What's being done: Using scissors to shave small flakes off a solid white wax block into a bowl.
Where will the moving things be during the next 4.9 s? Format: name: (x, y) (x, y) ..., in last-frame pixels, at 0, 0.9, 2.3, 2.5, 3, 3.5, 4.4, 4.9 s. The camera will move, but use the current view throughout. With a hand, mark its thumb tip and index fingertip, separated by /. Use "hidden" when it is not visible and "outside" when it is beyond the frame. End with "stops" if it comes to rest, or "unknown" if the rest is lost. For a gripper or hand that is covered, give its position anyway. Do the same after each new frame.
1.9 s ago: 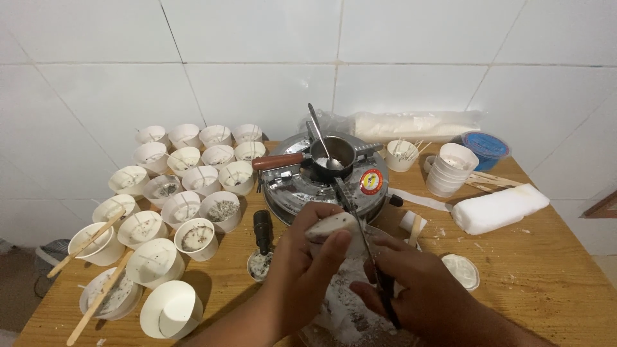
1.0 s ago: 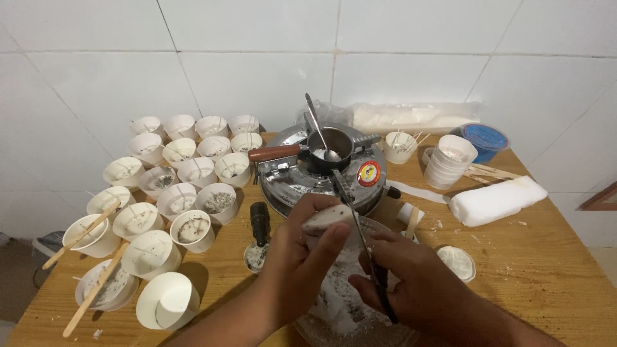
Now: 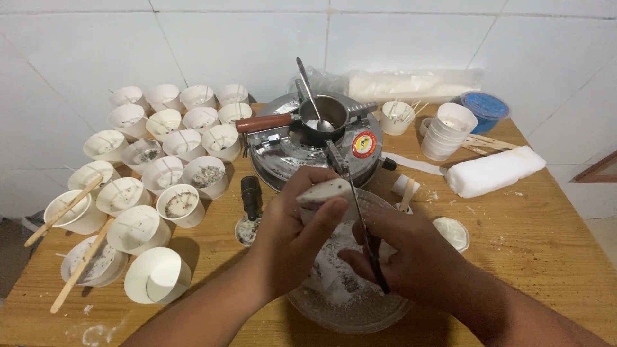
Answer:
small speckled white wax block: (325, 196) (317, 189) (329, 192) (326, 190) (326, 187) (334, 186) (334, 188) (328, 185)
black-handled scissors: (367, 234) (367, 226) (371, 229) (368, 219) (368, 221) (373, 226) (372, 228) (369, 232)
left hand: (339, 201)/(339, 190) (335, 192)/(330, 178) (344, 198)/(344, 190) (341, 196)/(343, 192) (340, 193)/(341, 190) (345, 190)/(350, 189) (342, 192)/(351, 187) (334, 189)/(345, 185)
right hand: (343, 257)/(364, 248) (346, 248)/(371, 244) (347, 261)/(363, 239) (347, 249)/(370, 240) (347, 257)/(366, 236) (351, 258)/(364, 235) (350, 252)/(353, 225) (345, 265)/(368, 243)

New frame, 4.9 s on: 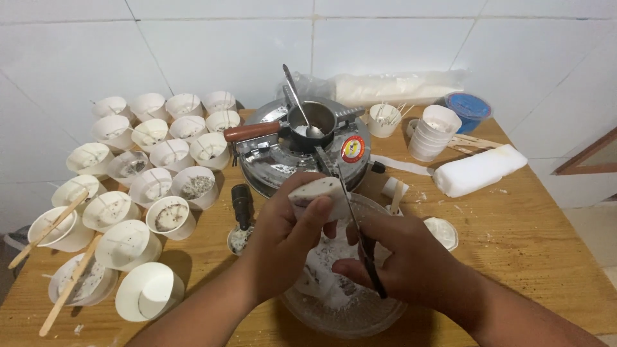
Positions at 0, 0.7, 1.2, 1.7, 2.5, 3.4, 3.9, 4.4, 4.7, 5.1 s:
small speckled white wax block: (318, 196) (319, 197) (318, 197) (319, 199) (321, 202) (322, 203) stops
left hand: (324, 200)/(335, 194) (324, 201)/(333, 194) (324, 203)/(334, 193) (327, 205)/(335, 197) (329, 208)/(338, 202) (330, 208)/(337, 201) stops
right hand: (338, 272)/(360, 249) (340, 272)/(361, 251) (340, 268)/(362, 254) (340, 272)/(362, 255) (338, 275)/(358, 255) (342, 259)/(366, 255) (336, 273)/(357, 253) (341, 272)/(363, 256) (341, 274)/(365, 257) (337, 283)/(360, 261)

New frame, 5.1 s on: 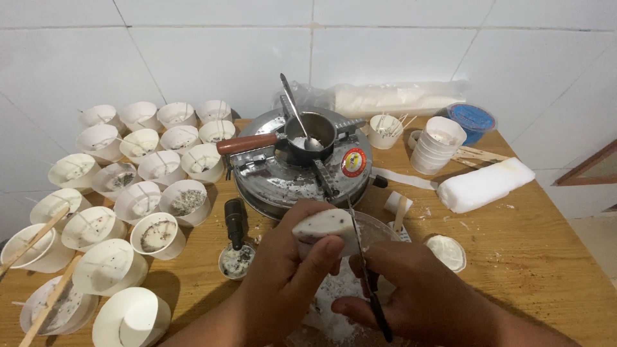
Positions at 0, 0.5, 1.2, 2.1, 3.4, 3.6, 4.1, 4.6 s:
right hand: (338, 311)/(364, 286) (342, 297)/(370, 284) (340, 314)/(364, 288) (339, 313)/(358, 280) (340, 303)/(371, 283) (338, 307)/(366, 281) (341, 298)/(371, 283) (341, 295)/(372, 286)

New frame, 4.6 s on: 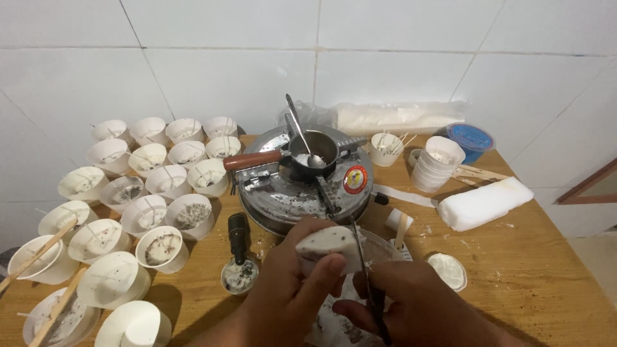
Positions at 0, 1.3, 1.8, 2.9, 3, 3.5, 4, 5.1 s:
small speckled white wax block: (328, 247) (331, 249) (331, 247) (324, 240) (325, 241) (323, 240) (318, 249) (359, 322)
black-handled scissors: (367, 281) (369, 283) (370, 277) (366, 282) (366, 283) (366, 278) (380, 284) (401, 297)
left hand: (339, 255)/(343, 245) (341, 256)/(346, 243) (339, 254)/(346, 242) (334, 247)/(341, 235) (334, 247)/(342, 233) (333, 250)/(341, 238) (337, 267)/(319, 234) outside/(375, 294)
right hand: (342, 312)/(373, 304) (336, 326)/(351, 292) (344, 314)/(366, 295) (336, 330)/(352, 289) (336, 332)/(357, 293) (341, 318)/(373, 299) (345, 311)/(352, 269) (426, 299)/(414, 268)

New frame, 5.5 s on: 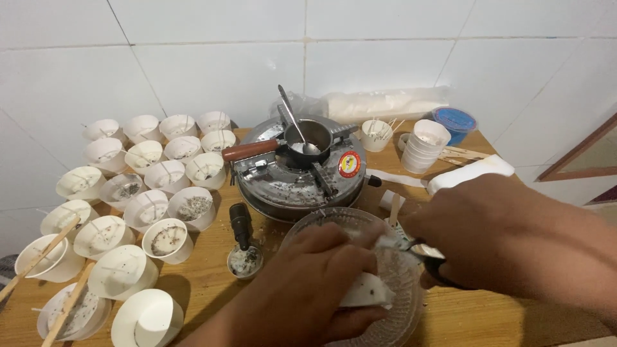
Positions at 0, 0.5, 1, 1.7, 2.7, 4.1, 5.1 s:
small speckled white wax block: (366, 292) (381, 338) (368, 323) (354, 293) (334, 286) (297, 219) (309, 232)
black-handled scissors: (410, 251) (401, 256) (412, 251) (471, 261) (420, 256) (397, 245) (375, 237)
left hand: (383, 312)/(368, 272) (374, 314)/(365, 306) (381, 336)/(362, 299) (370, 305)/(347, 288) (343, 275)/(378, 238) (289, 205)/(304, 200) (325, 240)/(322, 214)
right hand: (431, 275)/(430, 239) (405, 282)/(424, 253) (426, 292)/(412, 231) (460, 305)/(495, 276) (432, 287)/(437, 265) (372, 276)/(369, 243) (346, 257)/(357, 224)

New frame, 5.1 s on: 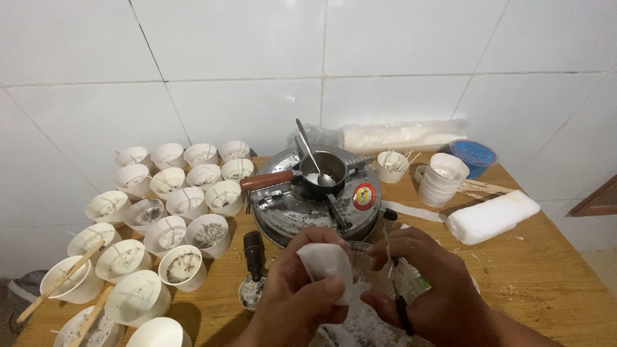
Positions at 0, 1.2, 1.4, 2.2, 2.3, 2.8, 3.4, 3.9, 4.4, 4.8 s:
small speckled white wax block: (326, 269) (335, 240) (339, 246) (318, 247) (320, 251) (319, 250) (342, 281) (345, 284) (344, 284) (341, 276)
black-handled scissors: (393, 277) (380, 254) (379, 257) (384, 264) (384, 266) (390, 274) (378, 283) (378, 283) (376, 286) (374, 290)
left hand: (342, 279)/(339, 250) (339, 258)/(322, 204) (352, 273)/(328, 215) (312, 244)/(330, 221) (310, 236)/(342, 225) (328, 254)/(329, 241) (363, 289)/(363, 259) (363, 291)/(357, 269) (362, 291)/(356, 274) (357, 283)/(355, 269)
right hand: (363, 297)/(375, 262) (368, 272)/(375, 251) (364, 270)/(369, 251) (363, 290)/(372, 248) (365, 290)/(371, 251) (364, 297)/(372, 260) (365, 299)/(360, 271) (369, 293)/(389, 295) (367, 293)/(382, 298) (357, 315)/(362, 298)

